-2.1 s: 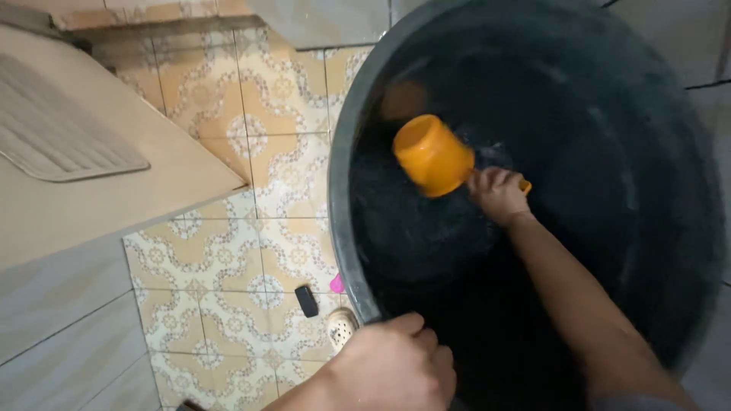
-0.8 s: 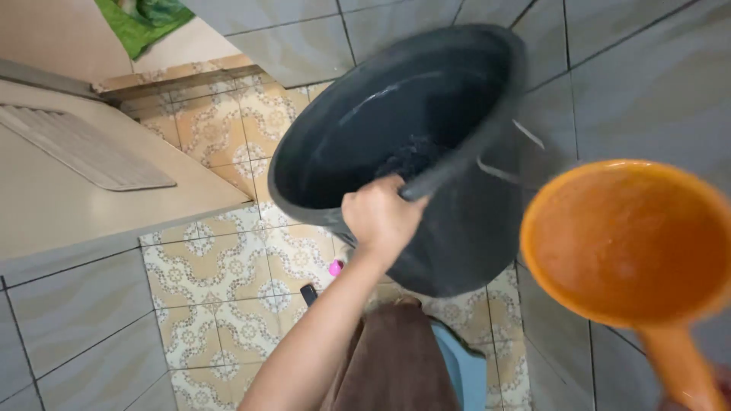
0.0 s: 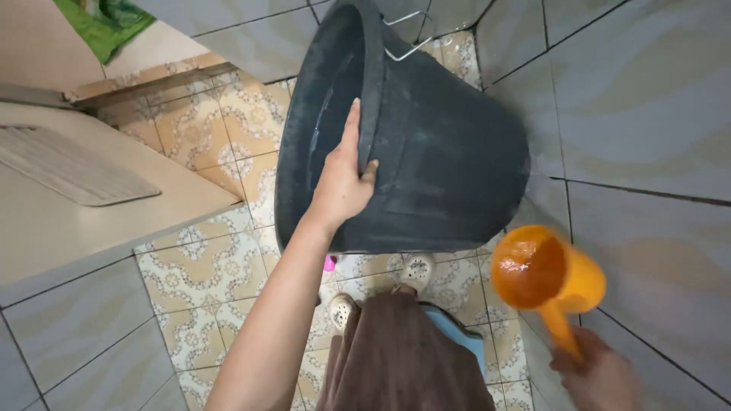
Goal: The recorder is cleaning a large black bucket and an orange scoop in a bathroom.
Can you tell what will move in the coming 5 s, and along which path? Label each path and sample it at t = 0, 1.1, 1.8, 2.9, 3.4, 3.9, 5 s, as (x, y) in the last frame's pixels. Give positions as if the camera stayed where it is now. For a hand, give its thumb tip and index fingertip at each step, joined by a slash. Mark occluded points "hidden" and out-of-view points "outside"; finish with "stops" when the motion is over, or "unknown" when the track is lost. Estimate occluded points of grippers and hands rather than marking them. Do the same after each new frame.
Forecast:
large black bucket: (400, 143) (350, 152) (433, 185) (522, 250) (543, 294) (513, 319) (490, 324)
orange scoop: (546, 272) (514, 129) (453, 228) hidden (411, 289) (391, 407) outside
left hand: (375, 163)/(353, 94) (408, 252)/(415, 183) (354, 261)/(363, 269) (414, 288)/(467, 244) (441, 303)/(492, 273) (441, 332)/(489, 311) (421, 361)/(465, 349)
right hand: (557, 346)/(565, 326) (532, 292)/(543, 260) (485, 267)/(478, 256) (442, 253)/(452, 245) (395, 323)/(392, 324) outside outside

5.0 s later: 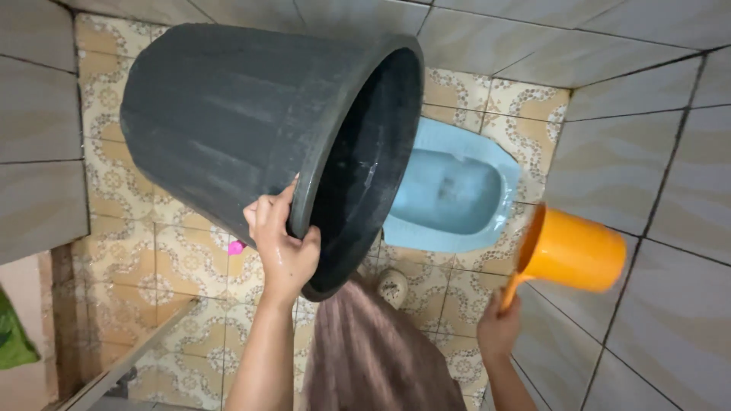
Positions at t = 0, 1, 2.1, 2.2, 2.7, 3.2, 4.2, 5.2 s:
large black bucket: (280, 143) (238, 113) (300, 113) (298, 109) (254, 101) (292, 102) (342, 203) (394, 351)
orange scoop: (569, 249) hidden (572, 58) (587, 43) (429, 103) (464, 55) (489, 40) (566, 236)
left hand: (304, 234)/(299, 183) (229, 241)/(198, 193) (306, 214)/(289, 205) (313, 210)/(299, 203) (326, 160)/(311, 152) (135, 148)/(129, 150) (214, 350)/(228, 345) outside
right hand: (494, 298)/(509, 293) (295, 191)/(293, 195) (524, 135)/(537, 123) (526, 140)/(542, 122) (377, 228)/(370, 192) (386, 186)/(415, 145) (532, 107)/(535, 78) (547, 348)/(545, 304)

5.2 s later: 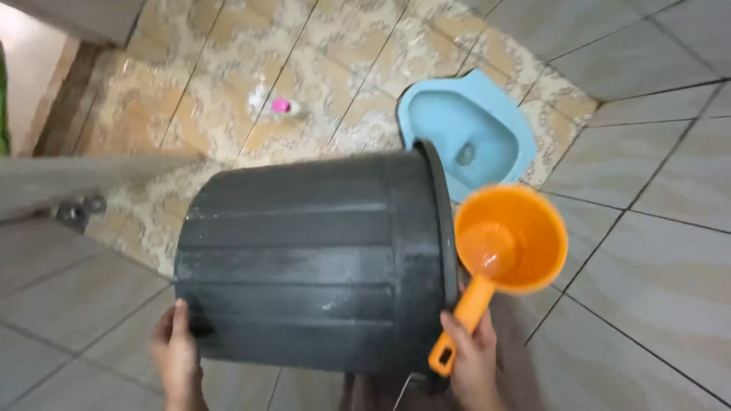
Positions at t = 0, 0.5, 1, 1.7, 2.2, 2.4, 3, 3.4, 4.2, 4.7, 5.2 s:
large black bucket: (318, 265) (424, 269) (339, 265) (280, 123) outside outside outside outside outside outside outside
orange scoop: (509, 239) (592, 347) (518, 290) (519, 8) outside outside outside outside outside outside outside
left hand: (180, 303)/(183, 304) (339, 232)/(322, 225) (214, 245)/(206, 250) (39, 172)/(31, 176) outside outside (114, 136)/(110, 126) (135, 26)/outside outside (169, 77)/(147, 66) (168, 59)/(179, 83)
right hand: (446, 313)/(462, 284) (505, 349)/(529, 334) (465, 315)/(467, 311) (464, 141)/(466, 136) (308, 8)/outside outside outside outside outside outside outside

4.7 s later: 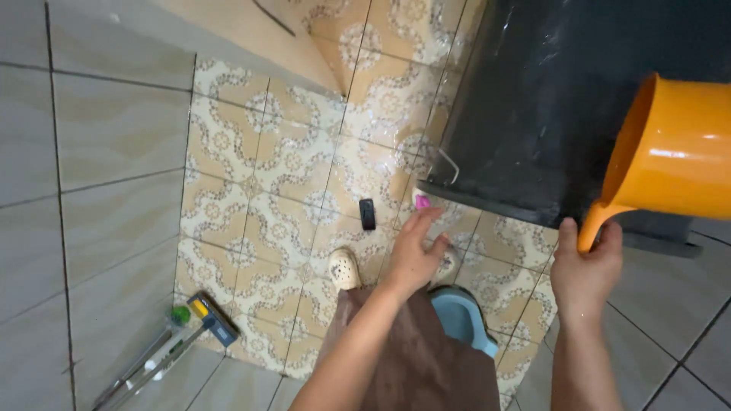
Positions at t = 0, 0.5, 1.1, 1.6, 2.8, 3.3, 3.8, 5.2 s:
large black bucket: (571, 108) (521, 111) (573, 111) (589, 120) (286, 148) (286, 148) (286, 148) (710, 68)
orange scoop: (674, 148) (620, 137) (682, 149) (705, 141) (190, 290) (211, 288) (362, 167) (362, 167)
small black scrub brush: (367, 213) (367, 213) (367, 213) (367, 213) (310, 239) (340, 221) (431, 253) hidden
white soap bottle with pink pump: (421, 199) (421, 199) (421, 199) (421, 199) (421, 199) (421, 199) (420, 244) (632, 289)
left hand: (446, 236)/(443, 209) (442, 191)/(416, 184) (454, 167)/(434, 153) (466, 166)/(442, 155) (238, 310)/(234, 313) (253, 303)/(231, 319) (405, 269)/(380, 216) (634, 203)/(670, 198)
right hand: (568, 220)/(590, 215) (534, 229)/(567, 231) (544, 221)/(567, 220) (569, 209)/(595, 203) (306, 263)/(294, 248) (324, 235)/(314, 211) (407, 268)/(410, 232) outside

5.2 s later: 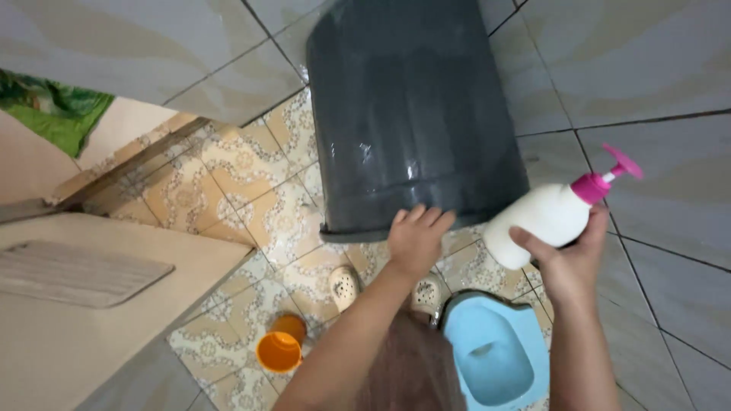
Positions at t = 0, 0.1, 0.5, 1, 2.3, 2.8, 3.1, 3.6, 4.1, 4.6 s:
large black bucket: (413, 120) (409, 129) (423, 191) (439, 173) (445, 175) (443, 184) (434, 195) (405, 193) (432, 185) (444, 187)
small black scrub brush: hidden hidden hidden hidden (479, 290) (472, 312) (481, 301) (495, 284) (508, 269) (455, 208)
white soap bottle with pink pump: (546, 219) (548, 234) (495, 272) (450, 279) (444, 293) (443, 305) (490, 324) (458, 294) (462, 299) (462, 299)
left hand: (437, 232)/(451, 216) (413, 250)/(427, 236) (382, 296)/(390, 299) (407, 236)/(407, 214) (434, 333)/(440, 256) (438, 333)/(445, 259) (432, 274)/(435, 258) (435, 269)/(440, 259) (375, 227)/(365, 192) (373, 226)/(346, 195)
right hand: (515, 229)/(571, 197) (518, 241)/(575, 210) (470, 280)/(511, 259) (432, 288)/(476, 269) (423, 287)/(503, 260) (438, 295)/(471, 271) (496, 320)/(536, 328) (450, 292)/(463, 292) (513, 272)/(519, 262) (470, 202)/(473, 197)

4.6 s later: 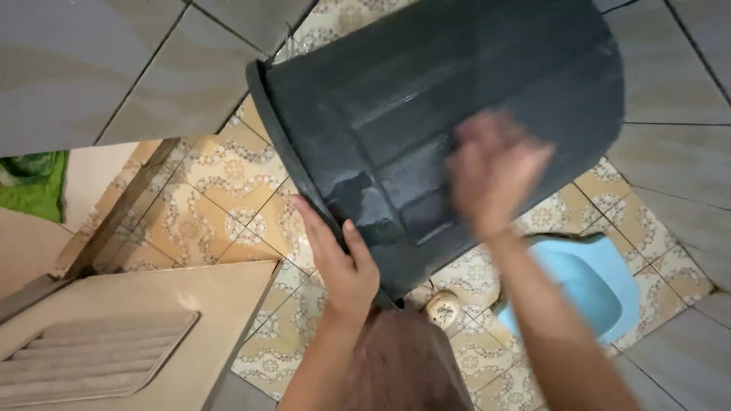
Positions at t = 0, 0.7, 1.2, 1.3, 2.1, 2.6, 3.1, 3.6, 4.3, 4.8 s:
large black bucket: (434, 131) (433, 124) (427, 125) (426, 126) (416, 131) (385, 151) (394, 142) (429, 130) (494, 105) (489, 117)
small black scrub brush: (455, 154) (434, 187) (418, 212) (431, 192) (358, 238) (365, 249) (340, 239) (370, 186) (553, 163) (542, 153)
left hand: (348, 223)/(299, 199) (355, 255)/(321, 231) (333, 238)/(300, 207) (332, 239)/(299, 209) (328, 225)/(309, 190) (328, 231)/(315, 193) (316, 226)/(326, 197) (320, 180)/(283, 160) (368, 102)/(358, 57) (367, 123)/(350, 75)
right hand: (468, 144)/(470, 136) (450, 165)/(408, 154) (407, 224)/(410, 191) (438, 214)/(437, 179) (363, 254)/(366, 219) (354, 256)/(353, 221) (343, 245)/(334, 216) (390, 190)/(385, 166) (547, 174)/(576, 159) (525, 175)/(539, 155)

